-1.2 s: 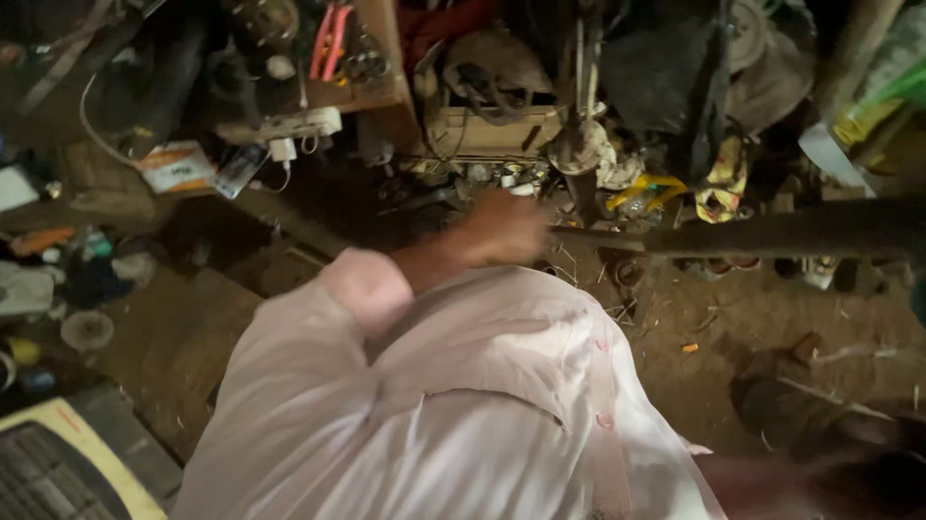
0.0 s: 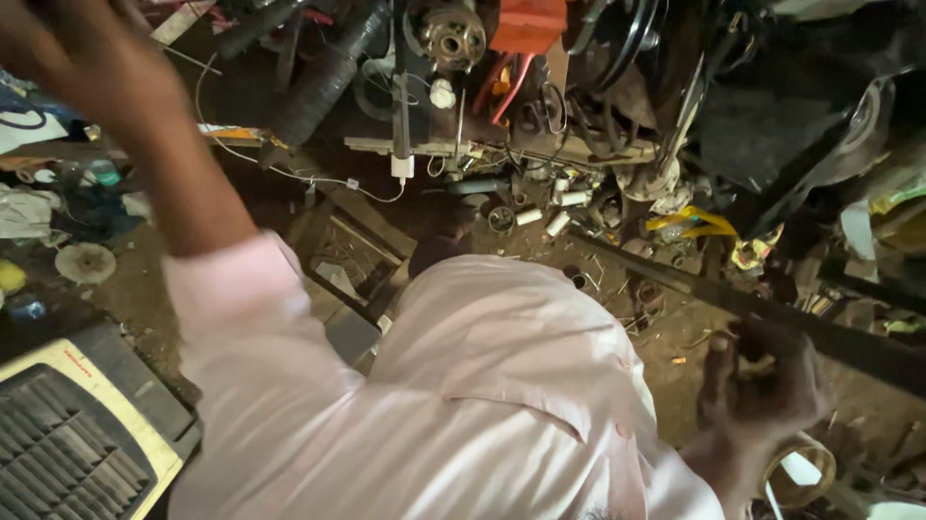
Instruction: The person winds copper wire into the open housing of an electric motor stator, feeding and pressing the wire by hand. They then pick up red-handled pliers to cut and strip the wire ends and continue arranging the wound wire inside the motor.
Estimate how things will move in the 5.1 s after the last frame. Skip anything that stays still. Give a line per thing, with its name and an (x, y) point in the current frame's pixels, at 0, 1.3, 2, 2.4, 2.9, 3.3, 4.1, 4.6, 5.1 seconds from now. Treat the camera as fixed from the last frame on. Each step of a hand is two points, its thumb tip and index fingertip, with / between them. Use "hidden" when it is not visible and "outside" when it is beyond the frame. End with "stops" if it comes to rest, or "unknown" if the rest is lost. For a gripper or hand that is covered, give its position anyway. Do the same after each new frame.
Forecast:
thin red string: hidden hidden (692, 448) outside outside outside outside outside outside
white wire: hidden hidden hidden outside outside outside outside (851, 518) outside
right hand: (724, 328)/(739, 325) (647, 378)/(657, 381) (674, 471)/(674, 475) outside outside outside outside outside outside

